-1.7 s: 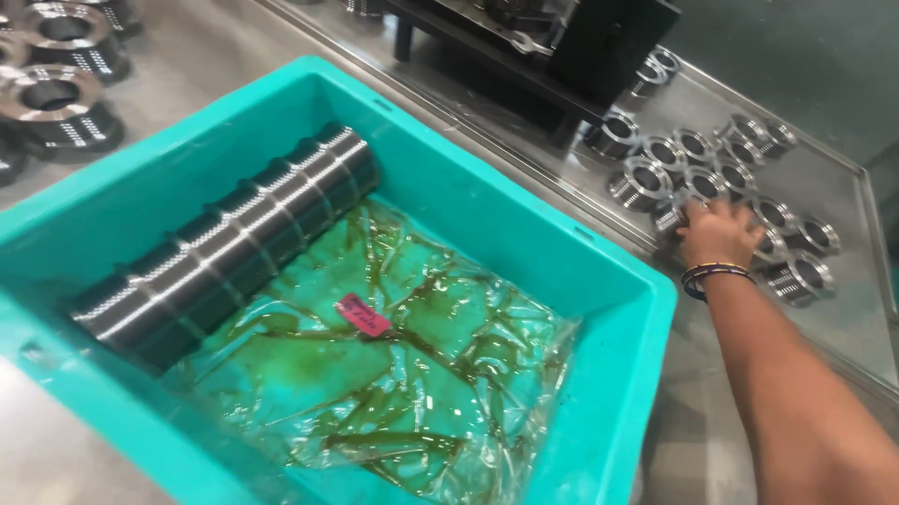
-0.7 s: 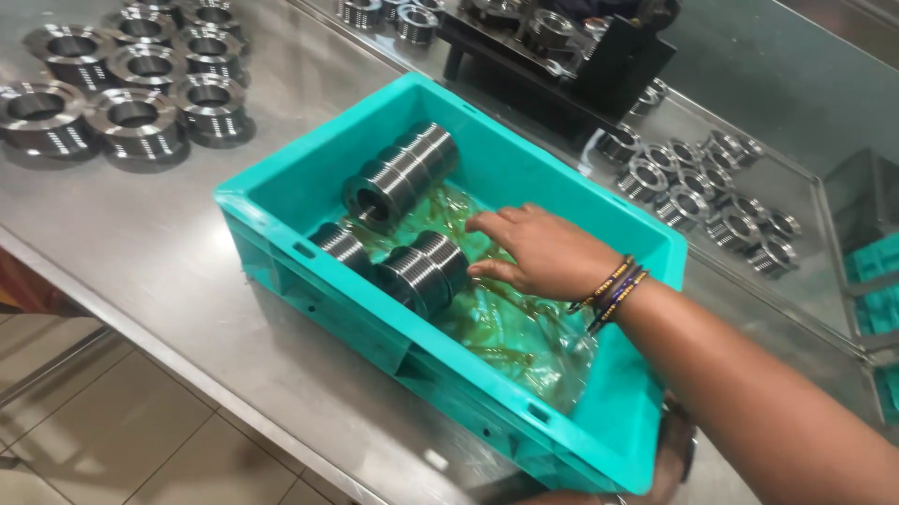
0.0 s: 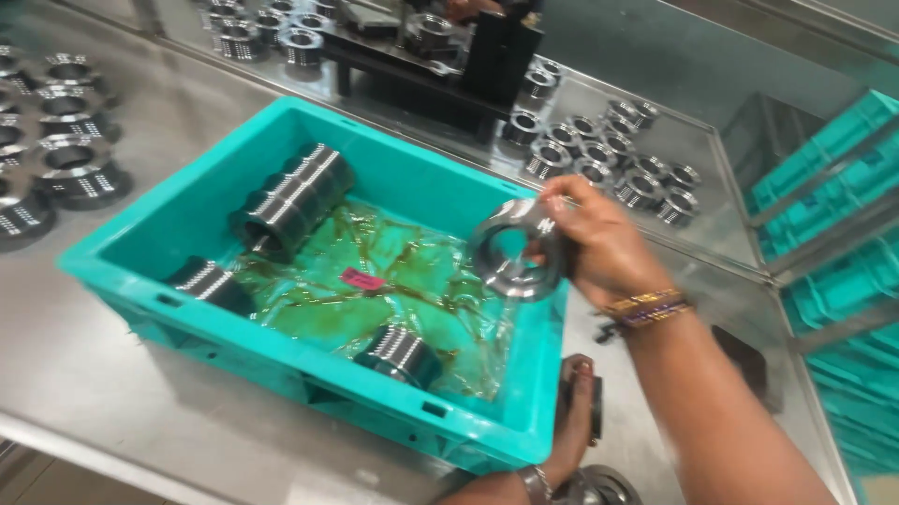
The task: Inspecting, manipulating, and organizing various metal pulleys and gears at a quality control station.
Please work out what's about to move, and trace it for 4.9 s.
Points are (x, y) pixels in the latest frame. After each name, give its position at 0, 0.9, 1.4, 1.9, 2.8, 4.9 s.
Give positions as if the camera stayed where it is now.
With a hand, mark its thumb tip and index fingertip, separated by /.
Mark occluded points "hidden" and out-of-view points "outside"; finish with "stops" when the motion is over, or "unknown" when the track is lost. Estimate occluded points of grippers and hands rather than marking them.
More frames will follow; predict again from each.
grooved steel pulley: (521, 250) (590, 396) (614, 410) (614, 404) (723, 375) hidden
black round plug gauge: (594, 410) (575, 378) (616, 382) (608, 380) (594, 381) hidden
left hand: (582, 366)/(591, 364) (575, 363)/(584, 345) (618, 390)/(611, 337) (614, 375)/(610, 344) (576, 351)/(593, 347) unknown
right hand: (552, 202)/(546, 199) (602, 425)/(626, 382) (634, 387)/(614, 364) (619, 413)/(627, 363) (709, 396)/(725, 380) (585, 121)/(585, 108)

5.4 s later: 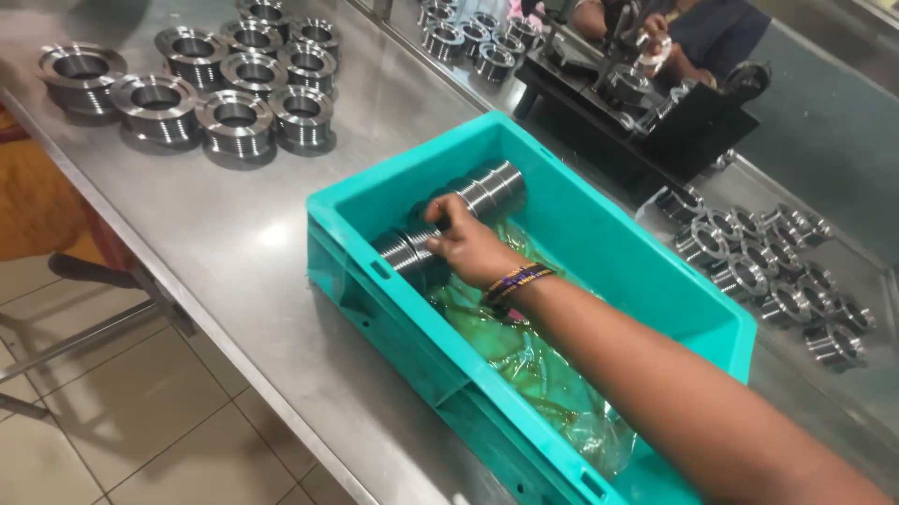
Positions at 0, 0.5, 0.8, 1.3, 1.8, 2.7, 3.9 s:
grooved steel pulley: (426, 247) (718, 362) (820, 496) outside outside outside outside
right hand: (429, 240)/(432, 217) (743, 383)/(757, 331) outside/(876, 480) outside outside/(758, 498) outside outside

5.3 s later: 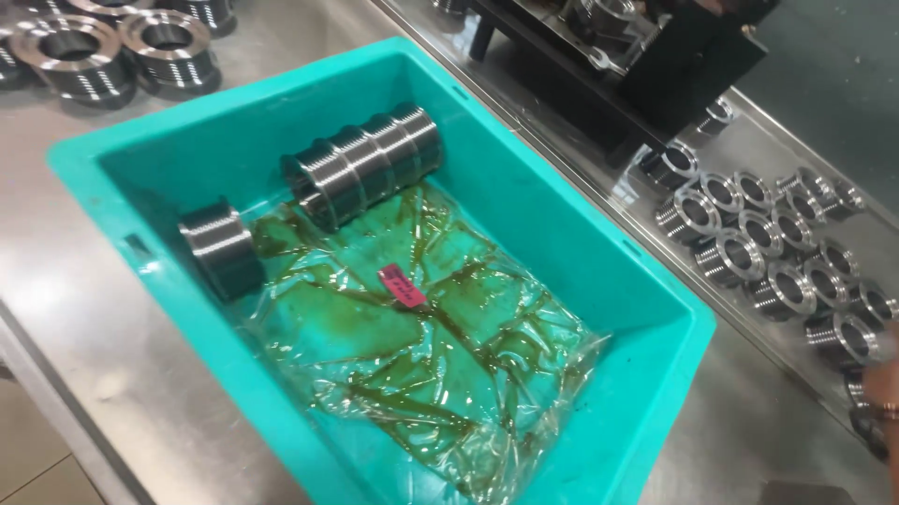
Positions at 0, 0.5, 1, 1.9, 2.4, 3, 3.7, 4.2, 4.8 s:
grooved steel pulley: (874, 400) outside stops
grooved steel pulley: (323, 185) (346, 162) (521, 290) outside outside outside outside outside outside
right hand: (835, 319)/(835, 302) (287, 205)/(316, 134) (491, 309)/(473, 244) outside outside outside outside outside outside

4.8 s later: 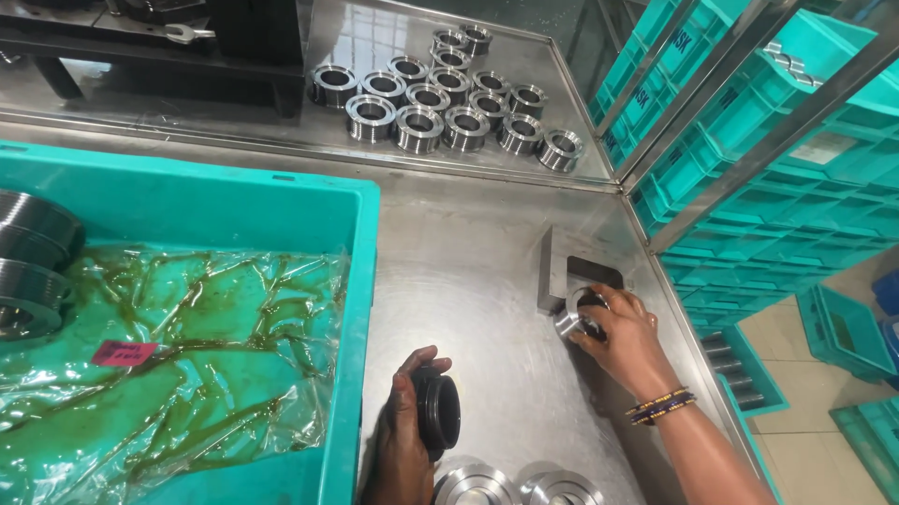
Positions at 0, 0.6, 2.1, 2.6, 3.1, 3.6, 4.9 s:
grooved steel pulley: (584, 316) (580, 330) (433, 116) (413, 126) stops
grooved steel pulley: (21, 299) (21, 299) (21, 299) (21, 299) (214, 273) (488, 396) (454, 415)
black round plug gauge: (438, 411) (439, 410) hidden hidden hidden (425, 427) (407, 426)
right hand: (575, 340)/(580, 312) (561, 362)/(582, 350) (427, 137)/(429, 116) (13, 307)/outside (180, 288)/(111, 237) (496, 388)/(472, 363) (444, 469)/(447, 376)

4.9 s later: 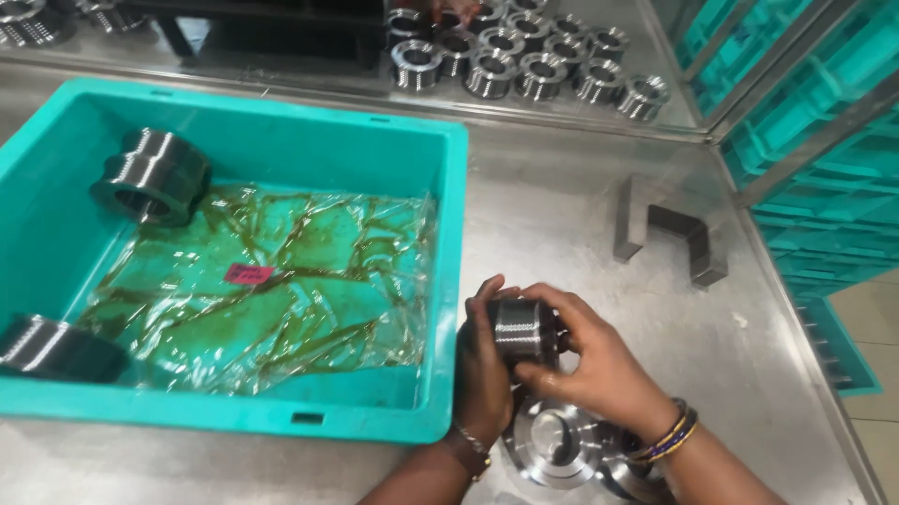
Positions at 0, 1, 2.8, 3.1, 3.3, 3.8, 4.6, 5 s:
grooved steel pulley: (525, 337) (656, 255) (534, 133) stops
grooved steel pulley: (143, 188) (143, 188) (166, 173) (293, 147) (536, 228) (544, 337) (539, 338) (549, 341)
black round plug gauge: (493, 331) (514, 330) hidden (535, 331) (516, 331) (512, 334) stops
right hand: (526, 365)/(528, 292) (648, 278)/(657, 255) (148, 152)/(126, 130) (313, 130)/(276, 81) (554, 207)/(527, 171) (560, 319)/(540, 300) (535, 380)/(531, 300) (546, 386)/(542, 305)

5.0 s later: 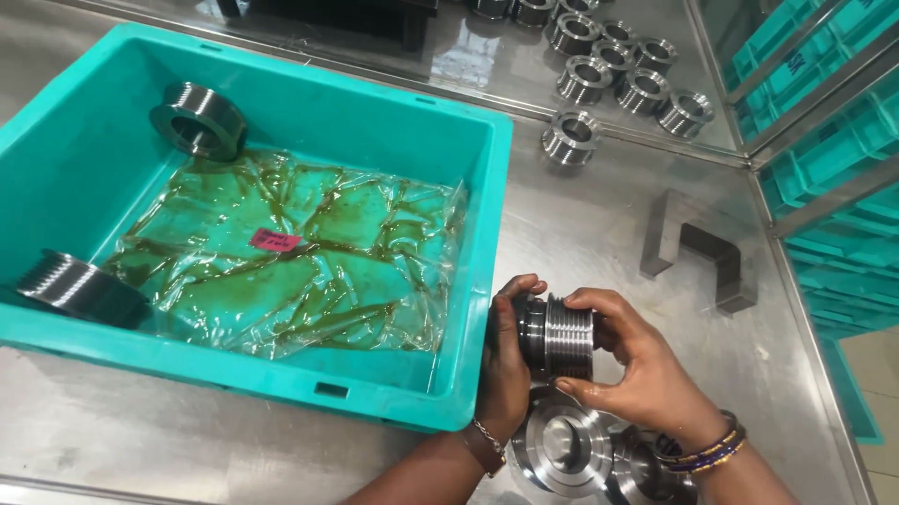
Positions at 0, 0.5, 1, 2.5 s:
grooved steel pulley: (569, 342) (578, 340) (569, 328) (700, 258)
black round plug gauge: (531, 334) (554, 333) (539, 321) (546, 318)
left hand: (496, 299)/(532, 282) (529, 324)/(548, 268) (553, 311)/(554, 268) (519, 281)/(544, 274)
right hand: (563, 387)/(569, 305) (578, 342)/(568, 300) (553, 368)/(569, 296) (670, 291)/(696, 269)

